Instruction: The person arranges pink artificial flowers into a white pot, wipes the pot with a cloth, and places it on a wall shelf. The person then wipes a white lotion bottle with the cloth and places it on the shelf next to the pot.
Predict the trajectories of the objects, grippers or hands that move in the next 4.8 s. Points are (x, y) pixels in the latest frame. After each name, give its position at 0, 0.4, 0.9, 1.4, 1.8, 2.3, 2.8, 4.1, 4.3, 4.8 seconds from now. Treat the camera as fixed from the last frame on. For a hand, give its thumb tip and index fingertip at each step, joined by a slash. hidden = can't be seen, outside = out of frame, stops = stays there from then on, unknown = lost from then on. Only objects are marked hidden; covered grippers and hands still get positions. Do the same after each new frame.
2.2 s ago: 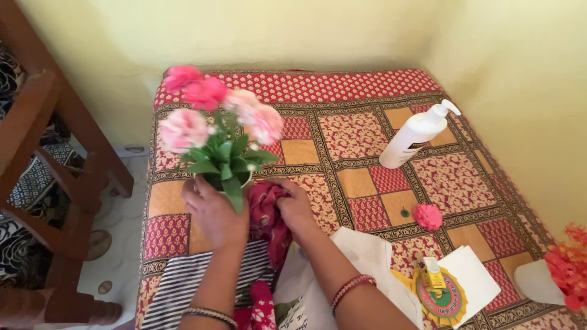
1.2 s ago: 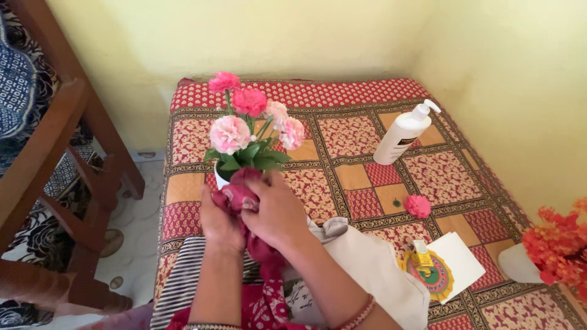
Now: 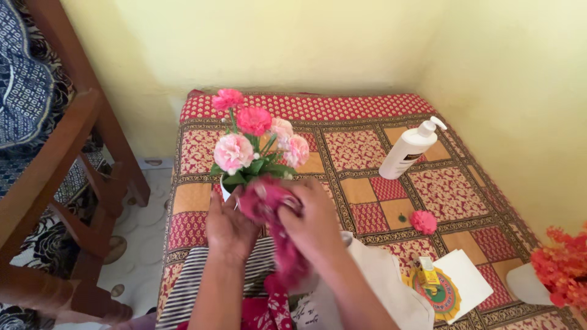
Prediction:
white pot of pink artificial flowers: (250, 161) (250, 161) (250, 161) (245, 179) (243, 183) (243, 180) (235, 180) (213, 189) (213, 189) (236, 181)
maroon cloth with circle pattern: (275, 218) (265, 237) (276, 240) (281, 143) (261, 139) (306, 83) (289, 97) (220, 161) (137, 96) (281, 58)
left hand: (215, 194)/(244, 184) (198, 190)/(230, 185) (192, 180)/(217, 178) (233, 172)/(203, 132) (230, 168)/(209, 145) (234, 160)/(209, 140) (231, 163)/(212, 139) (160, 172)/(178, 169) (168, 173)/(183, 169) (233, 208)/(204, 175)
right hand: (283, 208)/(283, 189) (268, 220)/(267, 208) (272, 217)/(266, 206) (306, 136)/(289, 103) (297, 152)/(276, 121) (328, 105)/(324, 76) (317, 117)/(307, 96) (203, 130)/(197, 138) (178, 106)/(163, 113) (337, 67)/(339, 24)

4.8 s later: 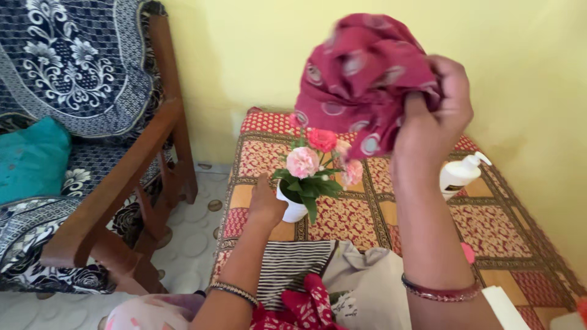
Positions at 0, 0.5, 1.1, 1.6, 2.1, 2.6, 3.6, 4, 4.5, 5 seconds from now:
white pot of pink artificial flowers: (305, 179) (309, 176) (322, 169) (337, 162) (332, 115) (406, 70) outside hidden hidden outside
maroon cloth with circle pattern: (364, 84) (359, 152) (395, 157) (380, 160) (377, 160) (399, 144) (444, 140) (464, 148) (438, 102) (377, 263)
left hand: (284, 206)/(262, 174) (306, 197)/(261, 170) (303, 193)/(273, 173) (318, 202)/(286, 164) (323, 162)/(293, 159) (314, 140)/(325, 134) (351, 92)/(292, 82) (369, 71)/(362, 70) (361, 79)/(351, 68) (335, 50)/(304, 53)
right hand: (410, 95)/(419, 63) (388, 159)/(381, 131) (418, 158)/(416, 136) (396, 160)/(396, 139) (396, 163)/(398, 140) (383, 145)/(381, 127) (391, 158)/(425, 122) (450, 113)/(425, 103) (403, 157)/(405, 96) (339, 199)/(345, 153)

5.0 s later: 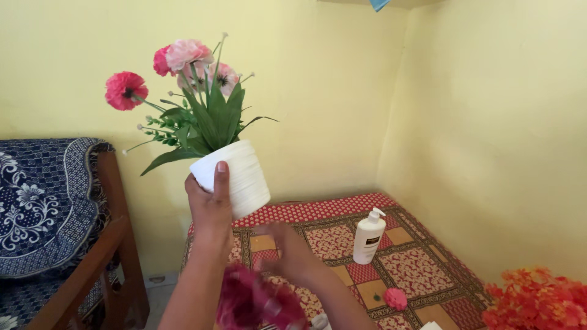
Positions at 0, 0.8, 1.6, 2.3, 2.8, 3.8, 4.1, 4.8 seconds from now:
white pot of pink artificial flowers: (209, 130) (265, 96) (243, 88) (187, 47) outside outside outside outside
left hand: (220, 166)/(209, 166) (264, 158)/(270, 150) (249, 151)/(216, 125) (199, 108)/(165, 76) (197, 21)/outside outside outside outside
right hand: (254, 267)/(255, 229) (270, 173)/(299, 134) (233, 132)/(267, 102) (173, 74)/(214, 60) outside outside outside outside

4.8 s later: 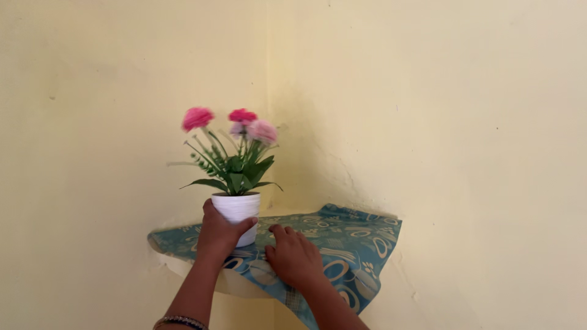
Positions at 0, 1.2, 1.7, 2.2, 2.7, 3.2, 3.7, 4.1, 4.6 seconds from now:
white pot of pink artificial flowers: (236, 179) (261, 181) (261, 181) (248, 171) (237, 170) (249, 176) stops
left hand: (256, 219)/(215, 199) (279, 224)/(228, 200) (274, 213)/(225, 193) (266, 216)/(216, 197) (235, 192)/(208, 193) (239, 198)/(213, 200) (264, 212)/(220, 213) (264, 215)/(214, 206) (251, 203)/(216, 197)
right hand: (269, 248)/(274, 230) (296, 248)/(298, 235) (291, 248)/(291, 242) (285, 239)/(284, 241) (248, 225)/(262, 200) (267, 222)/(274, 210) (260, 236)/(268, 225) (258, 233)/(264, 232) (259, 231)/(271, 213)

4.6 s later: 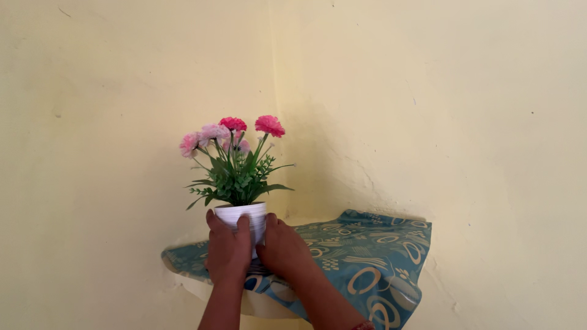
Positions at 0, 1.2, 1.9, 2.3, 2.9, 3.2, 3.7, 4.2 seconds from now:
blue patterned shelf liner: (336, 258) (336, 258) (336, 258) (336, 258) (352, 272) (358, 268) (432, 325) hidden
left hand: (247, 216)/(207, 213) (260, 229)/(210, 219) (262, 227)/(220, 229) (246, 238)/(208, 239) (228, 226)/(227, 234) (241, 239)/(242, 244) (232, 270)/(232, 267) (267, 262)/(254, 248)
right hand: (259, 246)/(270, 224) (270, 250)/(272, 251) (268, 248)/(272, 257) (252, 249)/(256, 248) (264, 251)/(264, 248) (263, 249)/(267, 246) (250, 234)/(258, 235) (299, 257)/(294, 230)

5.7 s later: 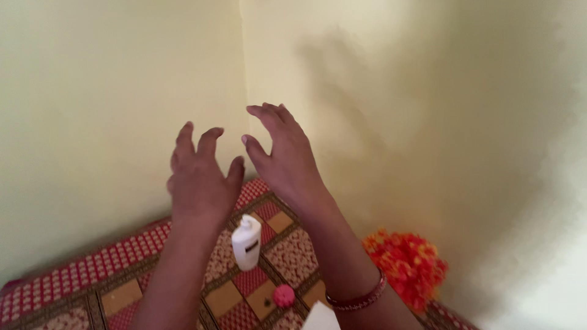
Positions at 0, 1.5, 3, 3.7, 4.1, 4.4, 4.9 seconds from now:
maroon cloth with circle pattern: hidden hidden outside (147, 314) outside (209, 329) (277, 274)
left hand: (239, 164)/(216, 132) (194, 295)/(170, 273) outside (109, 320)/(118, 300) (156, 324)/(130, 302) (168, 286)/(176, 277) (251, 259)/(216, 247)
right hand: (246, 138)/(251, 108) (180, 292)/(178, 274) outside (179, 301)/(169, 290) (198, 318)/(215, 262) outside/(203, 285) (275, 261)/(283, 250)

